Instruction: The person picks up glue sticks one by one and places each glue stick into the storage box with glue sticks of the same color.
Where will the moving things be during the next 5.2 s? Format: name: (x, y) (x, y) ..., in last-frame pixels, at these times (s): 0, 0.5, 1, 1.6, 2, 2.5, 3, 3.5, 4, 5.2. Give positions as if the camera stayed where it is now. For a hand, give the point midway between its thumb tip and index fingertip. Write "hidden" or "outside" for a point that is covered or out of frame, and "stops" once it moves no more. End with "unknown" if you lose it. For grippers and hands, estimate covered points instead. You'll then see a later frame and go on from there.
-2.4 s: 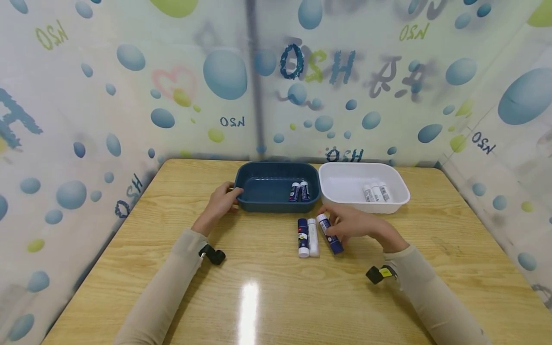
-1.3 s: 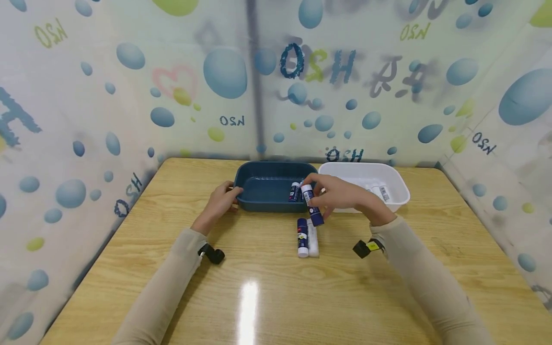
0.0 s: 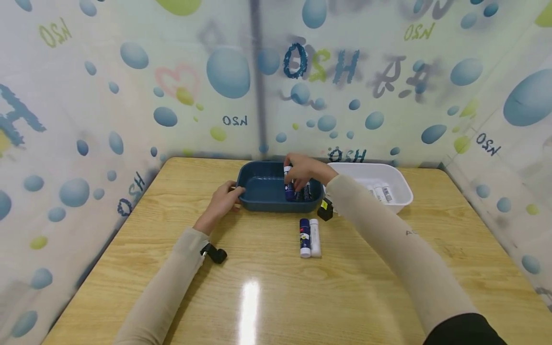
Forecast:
right hand: (279, 173) (277, 182) (277, 186) (282, 192) (285, 194) (284, 179) (289, 176) (298, 191) (307, 216) (306, 227)

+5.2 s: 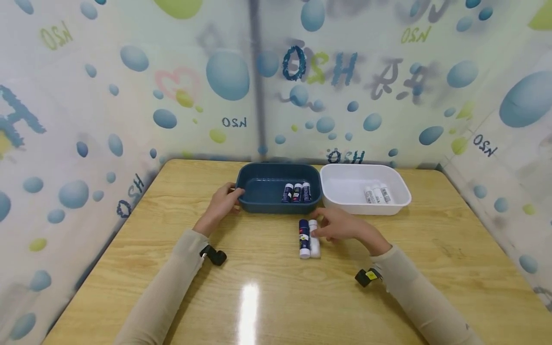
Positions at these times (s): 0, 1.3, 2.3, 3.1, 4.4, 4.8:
white glue stick: (314, 240) (315, 240) (320, 240) (327, 236) (336, 223) (339, 219)
right hand: (306, 228) (308, 230) (310, 230) (315, 226) (323, 210) (327, 206)

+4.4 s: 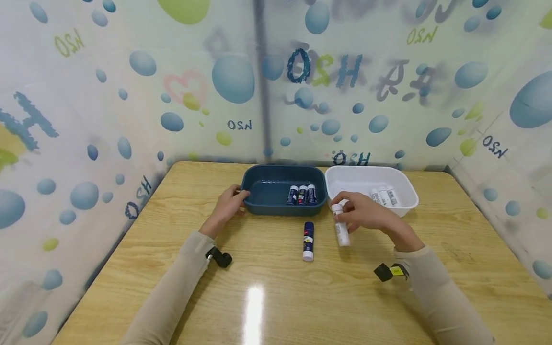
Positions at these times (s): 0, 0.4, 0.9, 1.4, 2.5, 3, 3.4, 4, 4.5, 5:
white glue stick: (341, 225) (345, 221) (345, 219) (349, 211) (362, 174) (366, 177) (364, 188) (365, 190) stops
right hand: (328, 212) (332, 208) (334, 206) (338, 199) (351, 163) (357, 167) (353, 179) (355, 182) stops

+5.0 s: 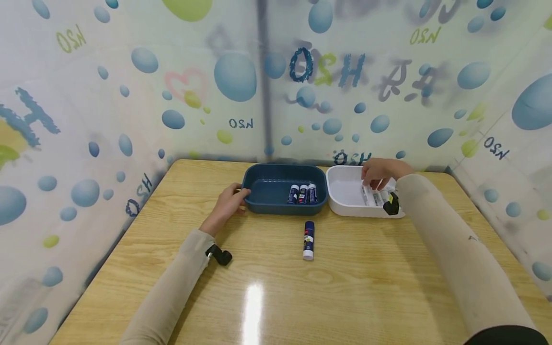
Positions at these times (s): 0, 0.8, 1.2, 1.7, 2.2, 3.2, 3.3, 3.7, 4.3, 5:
right hand: (358, 184) (360, 190) (359, 185) (346, 171) (324, 197) (303, 224) (302, 224) (301, 228) (303, 232) (302, 232)

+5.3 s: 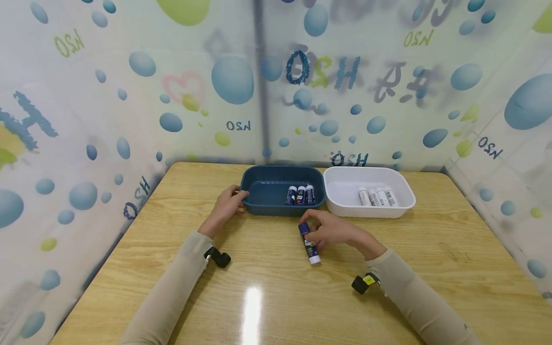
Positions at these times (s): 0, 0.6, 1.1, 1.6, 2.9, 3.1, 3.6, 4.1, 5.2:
dark blue glue stick: (310, 243) (309, 246) (307, 242) (304, 229) (285, 181) (284, 182) (283, 190) (283, 195) (285, 198)
right hand: (298, 232) (296, 234) (296, 229) (294, 216) (275, 170) (275, 170) (274, 178) (274, 186) (276, 192)

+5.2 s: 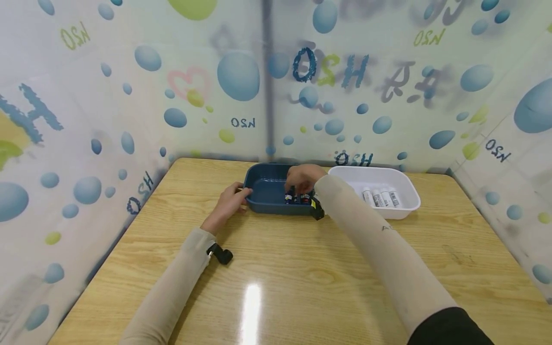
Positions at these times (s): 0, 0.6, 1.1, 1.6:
right hand: (280, 190) (285, 185) (304, 184) (324, 210)

